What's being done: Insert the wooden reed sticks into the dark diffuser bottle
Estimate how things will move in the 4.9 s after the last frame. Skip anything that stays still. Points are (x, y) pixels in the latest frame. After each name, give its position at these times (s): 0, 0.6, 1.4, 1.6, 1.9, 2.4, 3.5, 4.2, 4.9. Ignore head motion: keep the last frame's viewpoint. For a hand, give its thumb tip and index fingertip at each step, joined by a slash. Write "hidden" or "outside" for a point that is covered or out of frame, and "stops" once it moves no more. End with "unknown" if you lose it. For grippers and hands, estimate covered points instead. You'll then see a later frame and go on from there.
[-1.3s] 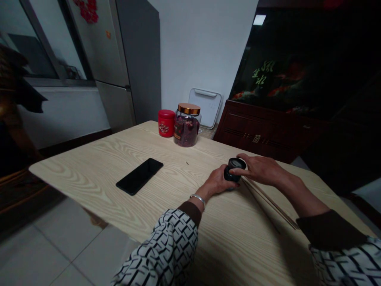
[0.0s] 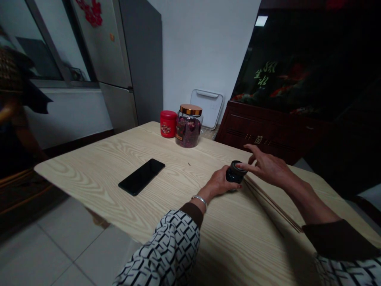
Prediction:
dark round bottle lid: (238, 168) (241, 166) (252, 168) (252, 168) (252, 168) (240, 165) (240, 166) (254, 169) (238, 206)
wooden reed stick: (264, 210) (264, 210) (264, 210) (264, 210) (264, 210) (264, 210) (264, 210) (262, 204) (260, 199)
left hand: (242, 187)/(234, 170) (242, 189)/(235, 169) (231, 80)/(232, 124) (223, 118)/(221, 150) (226, 127)/(220, 155) (245, 186)/(236, 170) stops
right hand: (240, 165)/(242, 148) (238, 171)/(240, 160) outside/(358, 142) (357, 133)/(317, 168) (332, 138)/(302, 172) (229, 166)/(240, 163) (238, 175)/(232, 159) (255, 174)/(256, 163) (258, 198)/(261, 201)

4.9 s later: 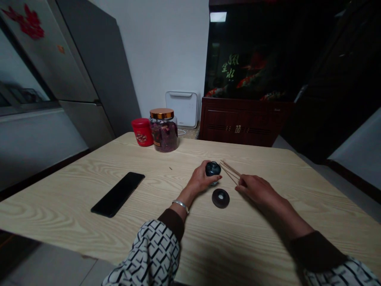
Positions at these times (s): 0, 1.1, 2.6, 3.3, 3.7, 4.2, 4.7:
wooden reed stick: (239, 187) (239, 133) (224, 142) stops
wooden reed stick: hidden hidden (238, 162) (254, 132) (238, 136) (229, 140) (229, 140)
right hand: (239, 186)/(242, 188) (232, 142)/(233, 144) (237, 157)/(237, 160) (248, 136)/(248, 138) (232, 144)/(233, 146) (241, 172)/(244, 171) (241, 174)/(242, 176)

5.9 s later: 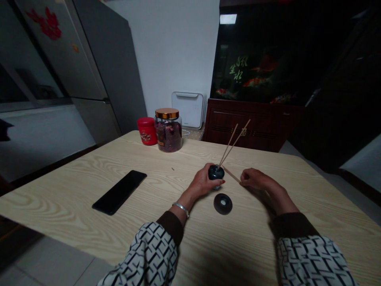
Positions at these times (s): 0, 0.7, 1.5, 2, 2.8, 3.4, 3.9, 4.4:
wooden reed stick: (246, 186) (264, 150) (230, 144) stops
wooden reed stick: hidden hidden hidden (244, 187) (247, 162) (250, 136) (229, 142) (229, 142)
right hand: (243, 184)/(243, 182) (265, 146)/(267, 147) (230, 150)/(233, 153) (241, 185)/(241, 184) unknown

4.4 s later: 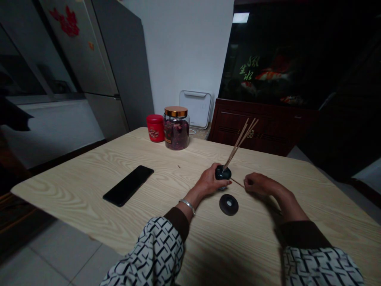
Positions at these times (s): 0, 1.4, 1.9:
wooden reed stick: (252, 191) (243, 148) (243, 149)
right hand: (248, 188)/(248, 189) (237, 152)/(237, 151) (251, 186)/(252, 187)

